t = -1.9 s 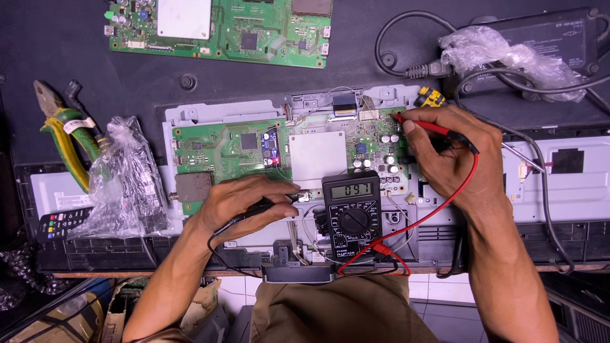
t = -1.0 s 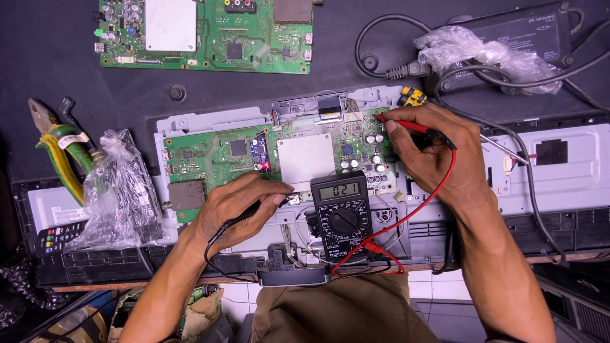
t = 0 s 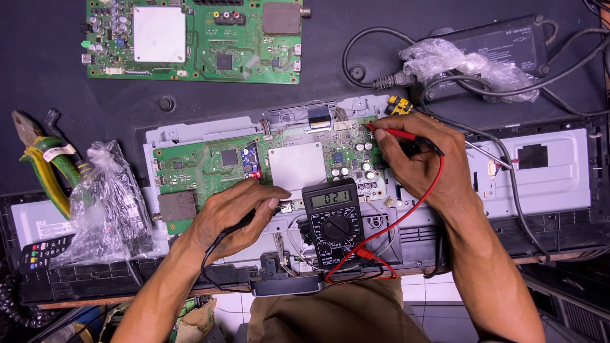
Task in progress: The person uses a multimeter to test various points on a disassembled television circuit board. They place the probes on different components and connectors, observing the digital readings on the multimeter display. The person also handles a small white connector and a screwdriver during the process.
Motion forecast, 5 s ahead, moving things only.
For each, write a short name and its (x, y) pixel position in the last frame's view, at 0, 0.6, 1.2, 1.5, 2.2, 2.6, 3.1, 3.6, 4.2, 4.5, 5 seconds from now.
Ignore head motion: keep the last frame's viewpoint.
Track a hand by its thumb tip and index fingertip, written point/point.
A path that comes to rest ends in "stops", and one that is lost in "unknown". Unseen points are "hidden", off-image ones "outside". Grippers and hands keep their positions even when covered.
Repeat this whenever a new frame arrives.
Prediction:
red multimeter probe: (403, 135) (405, 134) (404, 134) (405, 133) (403, 134) (404, 133) (404, 134) (402, 135) (401, 136) (401, 136) (415, 133)
right hand: (375, 130)/(372, 124) (378, 130)/(374, 128) (377, 131)/(374, 127) (376, 129)/(372, 125) (374, 128)/(369, 123) (376, 128)/(371, 123) (376, 129)/(371, 124) (376, 130)/(371, 129) (373, 131)/(370, 129) (373, 131)/(369, 128) (388, 129)/(387, 122)

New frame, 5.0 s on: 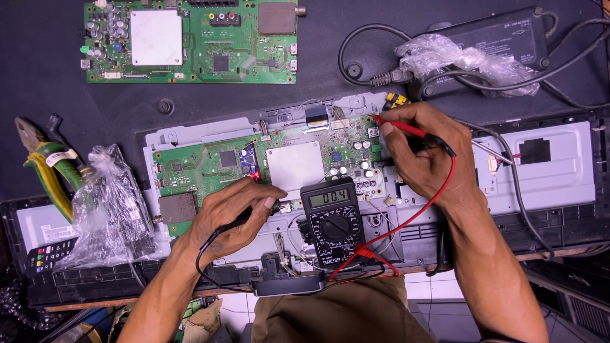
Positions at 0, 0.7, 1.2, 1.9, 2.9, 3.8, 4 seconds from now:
red multimeter probe: (413, 131) (391, 145) (389, 144) (390, 144) (391, 150) (384, 151) (384, 150)
right hand: (386, 127)/(384, 120) (367, 139)/(367, 143) (365, 138)/(365, 142) (366, 139)/(364, 142) (362, 144)/(364, 144) (358, 147)/(358, 145) (357, 148)/(358, 146)

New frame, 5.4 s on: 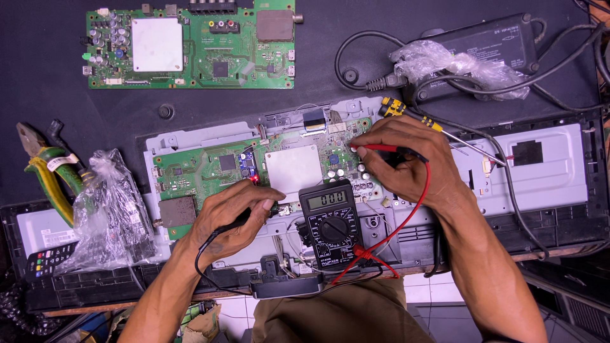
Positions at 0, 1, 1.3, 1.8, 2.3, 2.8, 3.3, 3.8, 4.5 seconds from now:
red multimeter probe: (388, 149) (404, 136) stops
right hand: (360, 148)/(356, 147) (378, 138)/(376, 140) stops

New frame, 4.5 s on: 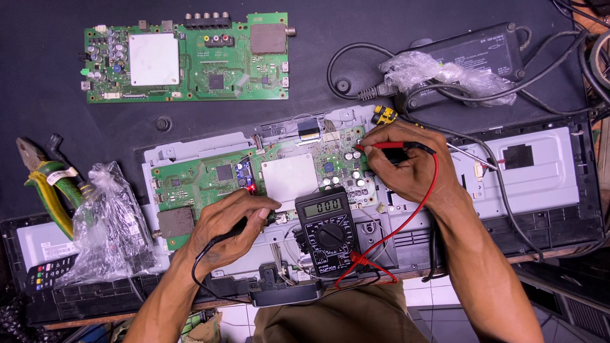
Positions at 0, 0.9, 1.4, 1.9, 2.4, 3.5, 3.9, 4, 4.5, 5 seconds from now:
right hand: (369, 147)/(365, 150) (359, 150)/(355, 151) stops

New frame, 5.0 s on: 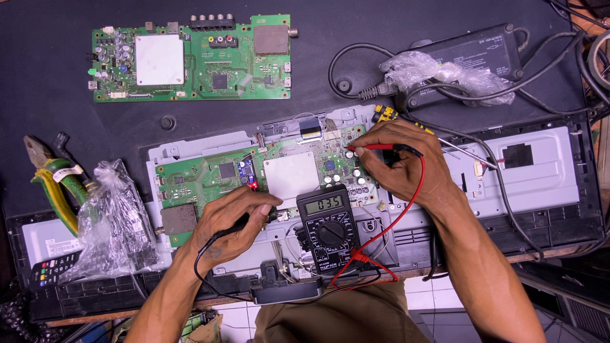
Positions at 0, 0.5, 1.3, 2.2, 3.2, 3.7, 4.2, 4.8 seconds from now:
red multimeter probe: (384, 147) (383, 150) (395, 174) (390, 175) (388, 182) (385, 199) stops
black multimeter probe: (240, 223) (239, 225) (239, 223) (239, 224) (239, 236) (292, 303) stops
black power plug: hidden hidden (374, 181) hidden hidden hidden hidden (396, 165)
left hand: (266, 203)/(281, 202) (263, 205)/(277, 203) (261, 213)/(275, 207) (263, 207)/(275, 207) (267, 231)/(273, 216) (313, 288)/(306, 264) (322, 311)/(312, 268) (320, 306)/(311, 266)
right hand: (356, 149)/(355, 148) (358, 149)/(357, 148) (385, 158)/(368, 146) (378, 178)/(369, 173) (398, 177)/(373, 146) (407, 169)/(383, 146) (371, 184)/(353, 164) (325, 242)/(321, 195)

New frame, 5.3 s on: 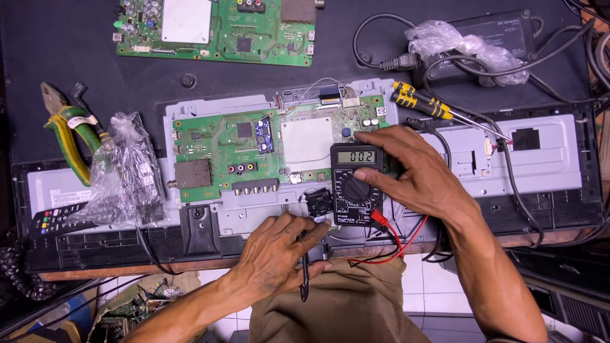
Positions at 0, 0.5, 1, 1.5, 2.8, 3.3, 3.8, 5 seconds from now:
black multimeter probe: (305, 265) (306, 263) (294, 261) (292, 239) stops
black digital multimeter: (357, 185) (354, 195) stops
left hand: (331, 265)/(328, 222) (331, 265)/(328, 225) (316, 273)/(327, 225) (290, 201)/(312, 200) (317, 94)/(318, 83) (318, 94)/(319, 87) (317, 95)/(320, 86) (323, 98)/(321, 86)
right hand: (359, 176)/(356, 135) (359, 181)/(351, 149) (366, 160)/(361, 127) (340, 92)/(336, 82) (334, 90)/(327, 82) stops

